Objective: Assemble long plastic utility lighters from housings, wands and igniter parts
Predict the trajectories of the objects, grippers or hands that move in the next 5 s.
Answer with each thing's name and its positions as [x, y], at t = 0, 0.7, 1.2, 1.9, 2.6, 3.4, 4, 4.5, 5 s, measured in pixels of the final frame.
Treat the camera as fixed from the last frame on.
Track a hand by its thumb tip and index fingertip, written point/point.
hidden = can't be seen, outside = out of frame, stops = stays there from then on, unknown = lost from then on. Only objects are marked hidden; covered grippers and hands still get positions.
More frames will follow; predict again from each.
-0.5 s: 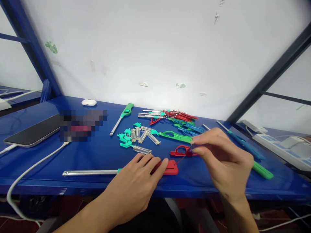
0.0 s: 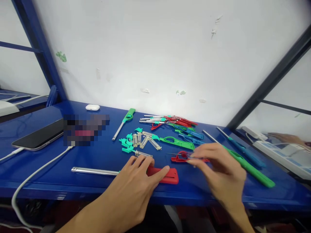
red utility lighter with metal wand: [125, 173] [130, 179] [240, 146] [229, 154] hidden hidden hidden hidden hidden
small screwdriver with purple and red handle: [184, 156] [167, 163] [167, 163] [167, 163] [167, 163] [163, 157] [159, 156] stops
left hand: [146, 183]/[168, 168] [155, 191]/[175, 176] [133, 156]/[148, 145] [138, 158]/[148, 146] [139, 159]/[147, 149] [154, 193]/[173, 182] [151, 184]/[166, 173] [153, 186]/[165, 174] [159, 188]/[167, 174]
right hand: [190, 156]/[194, 159] [158, 208]/[156, 179] [254, 160]/[254, 149] [238, 165]/[239, 160] unknown

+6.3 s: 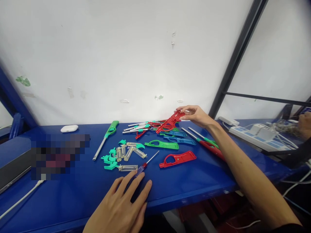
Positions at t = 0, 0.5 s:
red lighter housing half: [170, 122] [163, 149]
right hand: [180, 113]/[177, 111] [177, 144]/[174, 136]

